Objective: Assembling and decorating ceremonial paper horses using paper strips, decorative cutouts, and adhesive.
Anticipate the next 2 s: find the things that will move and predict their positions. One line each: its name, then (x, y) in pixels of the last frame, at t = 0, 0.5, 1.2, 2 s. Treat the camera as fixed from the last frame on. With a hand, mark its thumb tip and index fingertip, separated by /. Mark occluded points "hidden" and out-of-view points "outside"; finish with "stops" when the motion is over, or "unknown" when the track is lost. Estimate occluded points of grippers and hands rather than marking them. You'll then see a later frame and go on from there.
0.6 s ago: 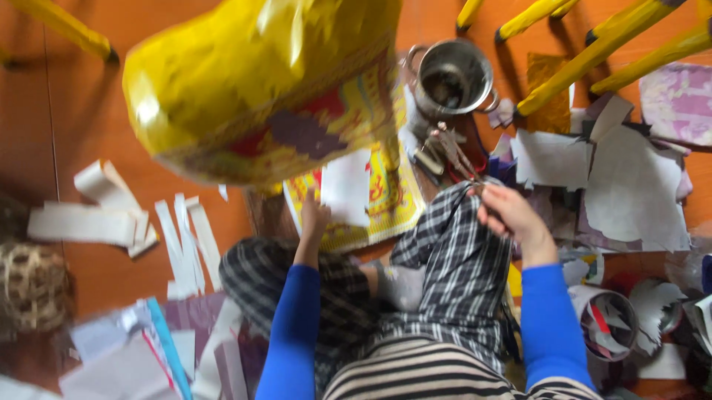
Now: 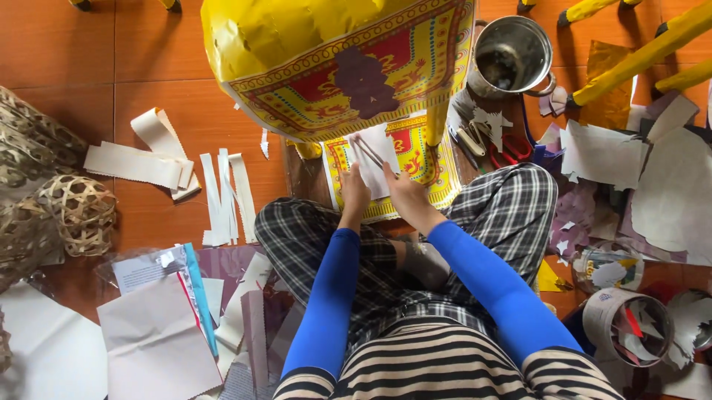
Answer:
wooden glue brush: (372, 153) (397, 147) (395, 196) (422, 202)
right hand: (396, 184)/(387, 164) (414, 179)/(412, 165) (427, 222)/(416, 200) (448, 235)/(439, 211)

